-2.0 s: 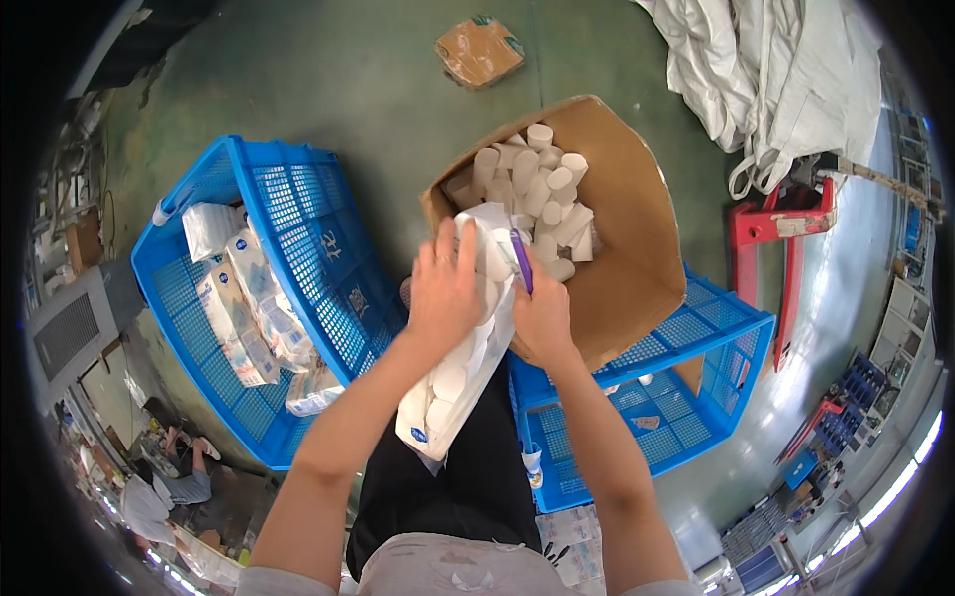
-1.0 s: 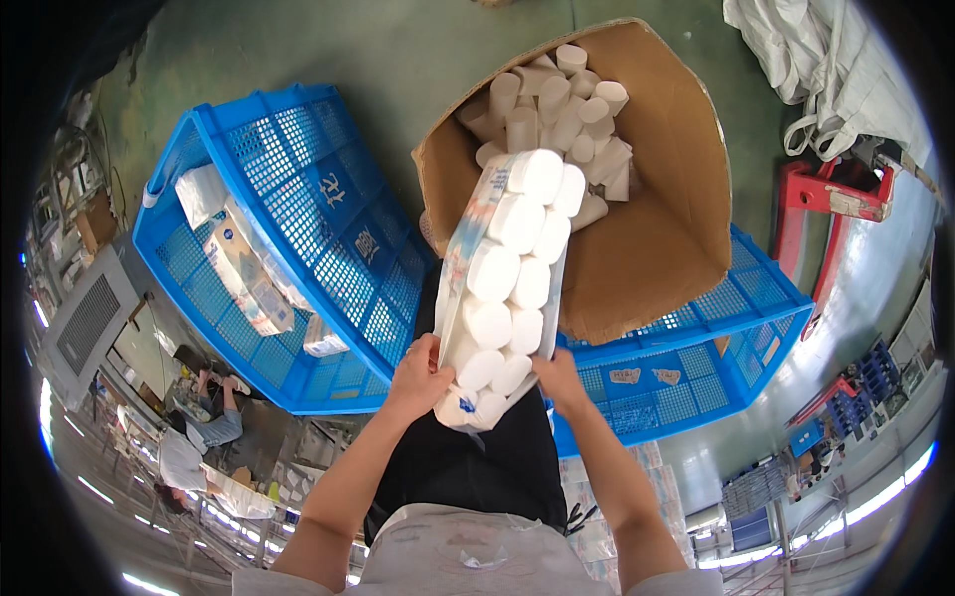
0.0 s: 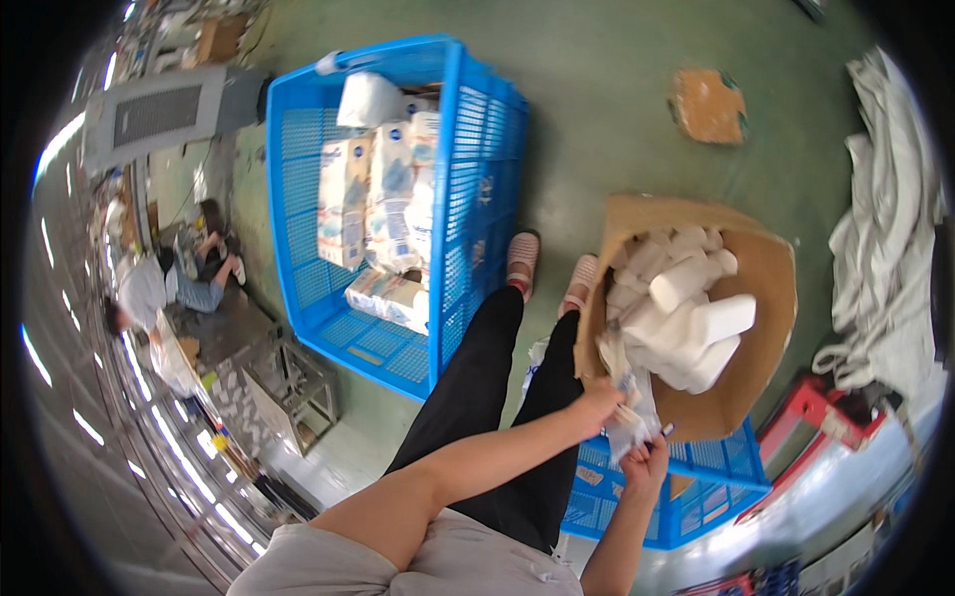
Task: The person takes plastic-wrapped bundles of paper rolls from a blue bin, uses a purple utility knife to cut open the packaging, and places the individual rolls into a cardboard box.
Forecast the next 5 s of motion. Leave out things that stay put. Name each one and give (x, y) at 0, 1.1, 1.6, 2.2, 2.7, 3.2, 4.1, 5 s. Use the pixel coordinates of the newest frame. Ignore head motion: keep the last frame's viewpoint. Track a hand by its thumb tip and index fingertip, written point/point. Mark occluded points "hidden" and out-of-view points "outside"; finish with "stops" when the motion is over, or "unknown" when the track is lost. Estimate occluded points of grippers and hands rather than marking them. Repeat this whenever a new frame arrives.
purple utility knife: hidden hidden (620, 435) (240, 350) outside (644, 557) (687, 354) (647, 345)
plastic-wrapped bundle of paper rolls: (389, 194) (354, 195) (336, 236) (291, 240) (142, 260) (504, 560) (611, 389) (612, 357)
left hand: (627, 402)/(637, 387) (383, 215)/(350, 187) (335, 255)/(337, 239) unknown
right hand: (654, 433)/(653, 430) (696, 545)/(687, 544) (601, 443)/(609, 439) (243, 427)/(299, 450) outside (659, 552)/(731, 557) (662, 380)/(711, 351) (633, 358)/(640, 337)

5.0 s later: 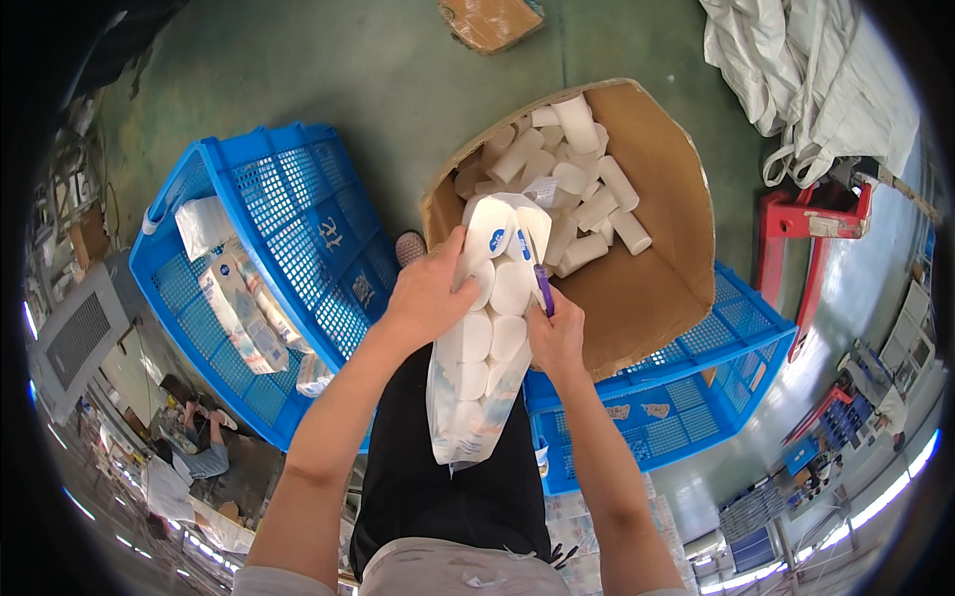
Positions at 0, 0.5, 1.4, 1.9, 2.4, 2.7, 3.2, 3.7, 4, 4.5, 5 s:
purple utility knife: (542, 283) (525, 235) (547, 272) hidden hidden hidden hidden hidden hidden (302, 332) (398, 374)
plastic-wrapped bundle of paper rolls: (483, 331) (473, 328) (482, 333) (485, 362) (574, 346) (571, 307) (599, 361) (649, 445) hidden hidden hidden
plastic-wrapped bundle of paper rolls: hidden hidden hidden hidden hidden hidden hidden (330, 298) (330, 313) (316, 363) (376, 374)
left hand: (471, 288)/(457, 223) (445, 211)/(473, 201) (422, 386)/(413, 352) (433, 481)/(434, 425) (506, 379)/(520, 358) (550, 357)/(557, 348) (518, 410)/(535, 408) (300, 265)/(278, 261) (290, 281)/(291, 282) (336, 538)/(325, 517) (314, 416)/(323, 401)
right hand: (533, 306)/(531, 279) (530, 264)/(531, 215) (524, 293)/(518, 291) (521, 433)/(519, 434) (596, 394)/(578, 374) (618, 384)/(606, 354) (653, 427)/(653, 406) (727, 501)/(718, 504) (671, 423)/(654, 435) (298, 361)/(329, 367) (404, 419)/(407, 353)

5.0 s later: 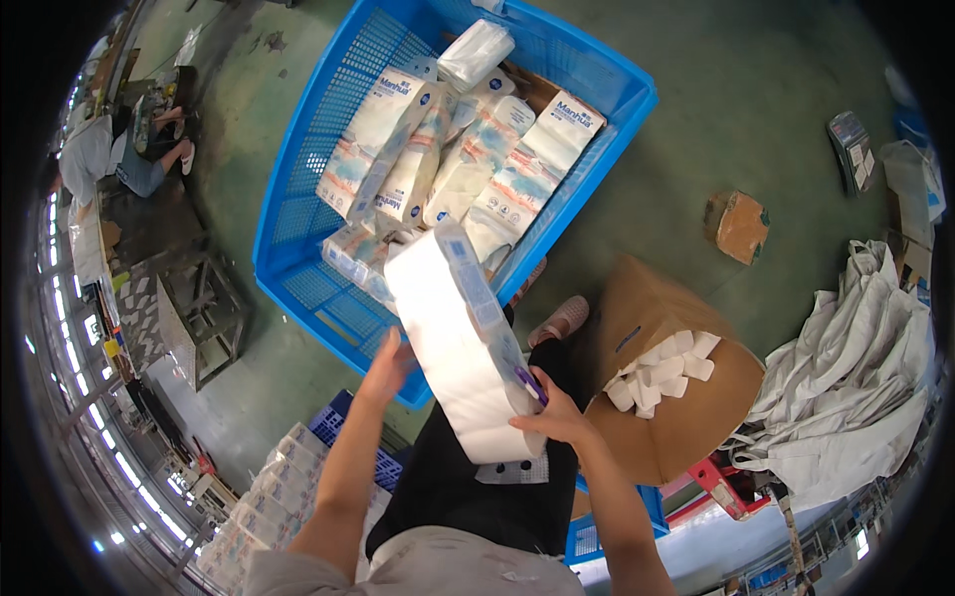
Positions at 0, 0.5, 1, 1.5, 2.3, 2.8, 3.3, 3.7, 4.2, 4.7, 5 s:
purple utility knife: (528, 383) (596, 283) (621, 521) (678, 428) (674, 419) (638, 403) (583, 450) (592, 468) (630, 479) (631, 490) (632, 497)
plastic-wrapped bundle of paper rolls: (463, 343) (512, 346) (589, 325) (641, 423) (644, 421) (602, 396) (588, 412) (617, 421) (633, 424) (628, 420) (626, 447)
left hand: (407, 336)/(413, 325) (469, 336)/(501, 297) (539, 306)/(565, 288) (629, 380)/(629, 376) (691, 374)/(699, 383) (599, 371)/(600, 357) (528, 410)/(519, 385) (550, 431)/(544, 400) (572, 456)/(574, 443) (590, 441)/(599, 434) (600, 462)/(610, 455)
right hand: (516, 422)/(536, 371) (613, 324)/(612, 345) (612, 533)/(610, 537) (673, 436)/(691, 421) (660, 425)/(684, 415) (627, 405)/(625, 399) (560, 455)/(560, 460) (564, 477)/(570, 477) (603, 478)/(611, 468) (610, 468)/(610, 466) (614, 488)/(616, 487)

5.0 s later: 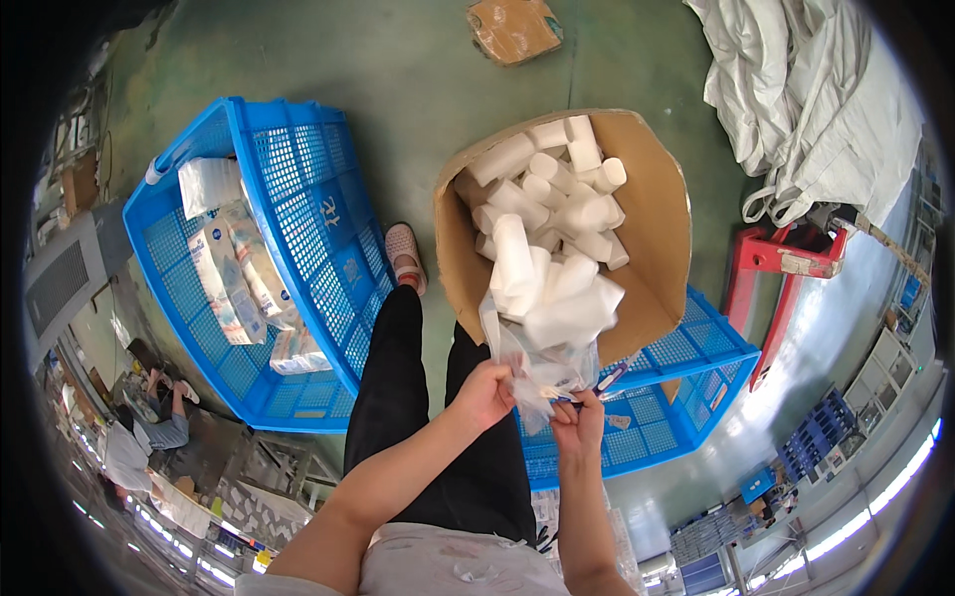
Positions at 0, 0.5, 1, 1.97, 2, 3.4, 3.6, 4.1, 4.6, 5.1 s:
purple utility knife: (609, 380) hidden hidden (250, 216) (237, 215) (512, 439) (498, 516) (565, 261) (527, 293) (506, 281)
plastic-wrapped bundle of paper rolls: (545, 335) (607, 384) hidden hidden hidden hidden hidden hidden hidden hidden
plastic-wrapped bundle of paper rolls: hidden hidden (300, 191) (267, 315) (263, 322) (453, 231) (450, 214) (468, 310) (468, 310) (461, 305)
left hand: (514, 376)/(527, 358) (490, 396)/(503, 395) (300, 232)/(288, 237) (244, 397)/(261, 374) (239, 413)/(257, 391) (357, 352)/(397, 306) (359, 333)/(404, 326) (385, 386)/(418, 367) (466, 273)/(463, 201) (421, 254)/(458, 193)
right hand: (577, 385)/(575, 382) (633, 453)/(634, 443) (671, 515)/(688, 490) (252, 246)/(268, 275) (243, 240)/(258, 273) (501, 485)/(509, 489) (516, 531)/(528, 533) (531, 284)/(551, 259) (511, 304)/(517, 287) (497, 310)/(512, 275)

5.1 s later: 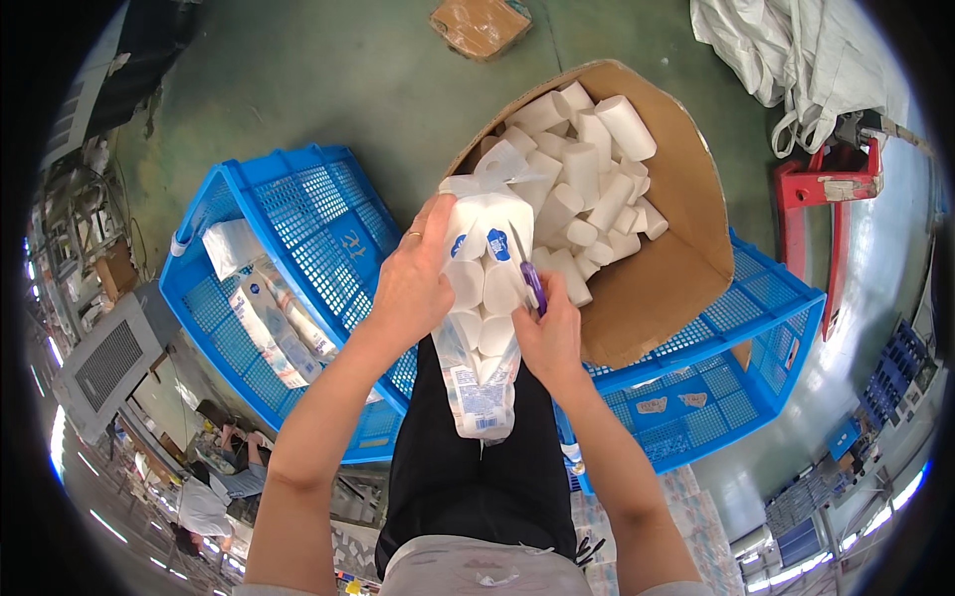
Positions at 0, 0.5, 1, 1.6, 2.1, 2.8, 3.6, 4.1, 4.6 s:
purple utility knife: (530, 277) (538, 239) (539, 197) (551, 266) (601, 311) (667, 374) hidden hidden (219, 298)
plastic-wrapped bundle of paper rolls: (483, 310) (471, 303) (441, 300) (463, 290) (534, 316) (589, 356) (662, 441) hidden hidden
plastic-wrapped bundle of paper rolls: hidden hidden hidden hidden hidden hidden (296, 275) (291, 274) (253, 361)
left hand: (430, 266)/(449, 198) (419, 195)/(443, 185) (432, 185)/(453, 185) (422, 334)/(417, 329) (453, 413)/(451, 376) (561, 390)/(574, 366) (333, 305)/(312, 303) (315, 285)/(282, 282) (264, 403)/(280, 357)
right hand: (527, 309)/(535, 269) (534, 250)/(523, 231) (498, 235)/(492, 219) (521, 283)/(521, 276) (530, 432)/(525, 416) (629, 392)/(634, 387) (699, 466)/(701, 461) (615, 412)/(624, 403) (224, 322)/(228, 297)

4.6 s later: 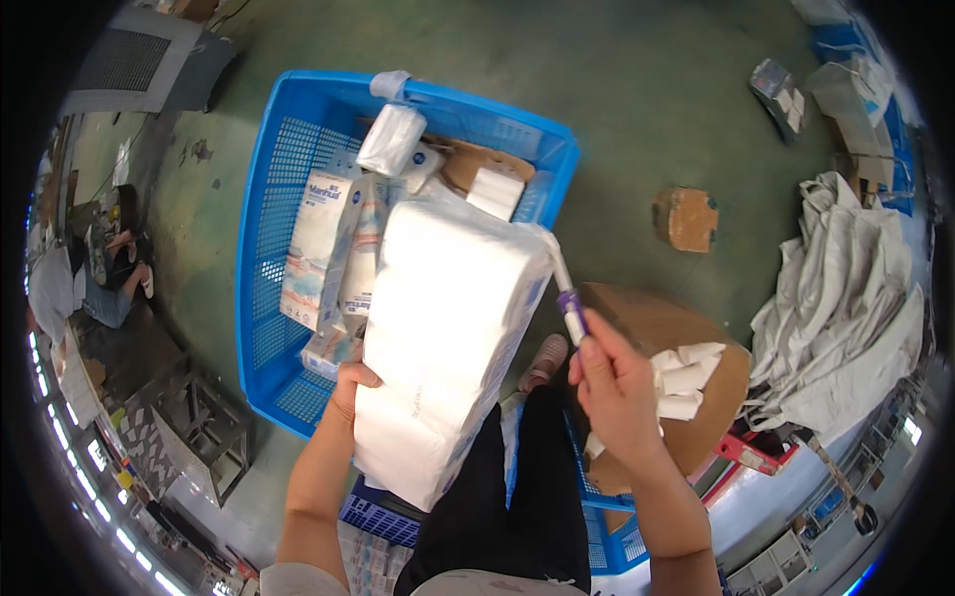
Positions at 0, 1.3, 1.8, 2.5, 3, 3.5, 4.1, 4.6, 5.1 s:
purple utility knife: (570, 305) (687, 416) (679, 398) (604, 474) (608, 490) hidden hidden hidden hidden
plastic-wrapped bundle of paper rolls: (445, 346) (669, 447) (671, 440) (606, 422) (618, 434) (654, 494) (601, 525) (645, 521) hidden
plastic-wrapped bundle of paper rolls: (319, 249) (319, 249) (319, 249) (319, 249) (319, 249) (319, 249) (319, 249) (319, 249) (356, 250)
left hand: (372, 376)/(412, 334) (611, 419)/(614, 381) (649, 393)/(667, 384) (523, 464)/(514, 437) (544, 495)/(539, 466) (590, 511)/(592, 501) (595, 524)/(595, 515) (375, 278)/(357, 271) (352, 281)/(323, 273)
right hand: (589, 350)/(582, 318) (677, 428)/(696, 398) (678, 408)/(678, 395) (594, 474)/(588, 471) (583, 510)/(586, 495) (646, 521)/(649, 522) (624, 578)/(616, 578) (657, 548)/(649, 553) (684, 517)/(676, 524)

